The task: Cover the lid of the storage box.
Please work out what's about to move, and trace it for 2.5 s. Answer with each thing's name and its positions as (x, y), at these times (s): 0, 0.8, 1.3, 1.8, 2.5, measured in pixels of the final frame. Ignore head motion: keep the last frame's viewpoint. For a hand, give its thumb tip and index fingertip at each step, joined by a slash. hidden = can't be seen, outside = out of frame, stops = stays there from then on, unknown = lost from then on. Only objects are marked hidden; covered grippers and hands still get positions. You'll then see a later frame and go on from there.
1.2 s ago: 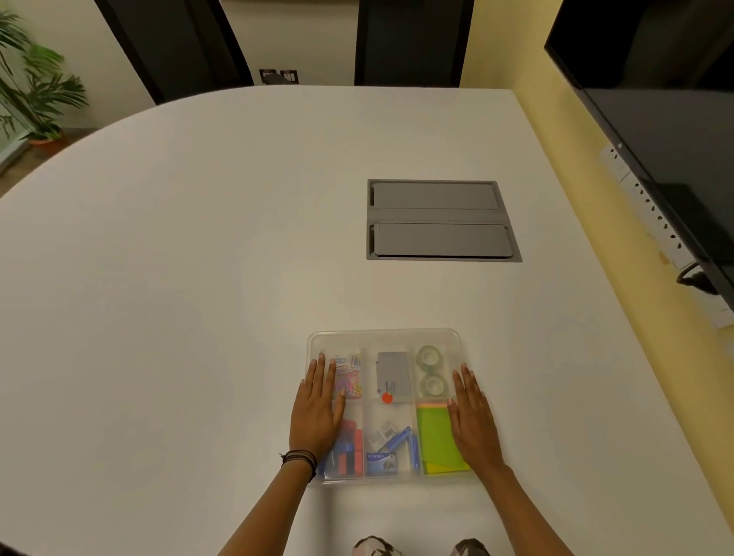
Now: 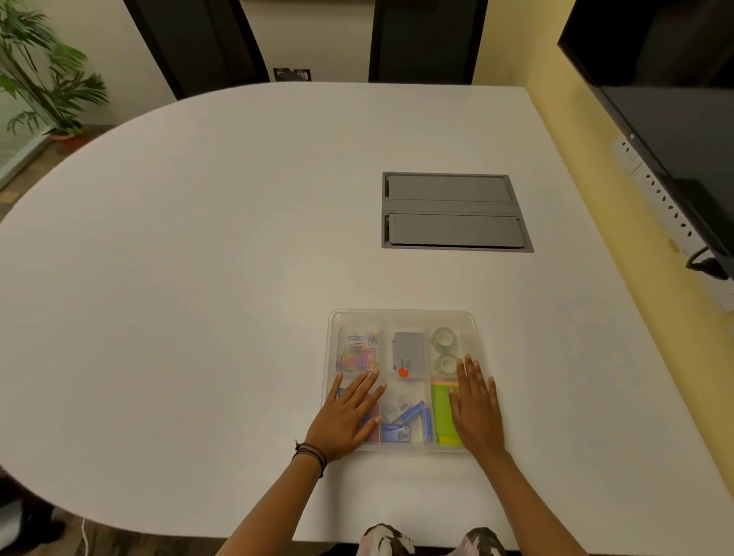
left hand: (380, 414)/(381, 382) (375, 411)/(380, 385) (379, 412)/(383, 378) (357, 330)/(352, 303) (358, 328)/(351, 300)
right hand: (455, 383)/(463, 365) (456, 383)/(462, 364) (458, 379)/(458, 362) (456, 333)/(463, 313) (450, 322)/(458, 307)

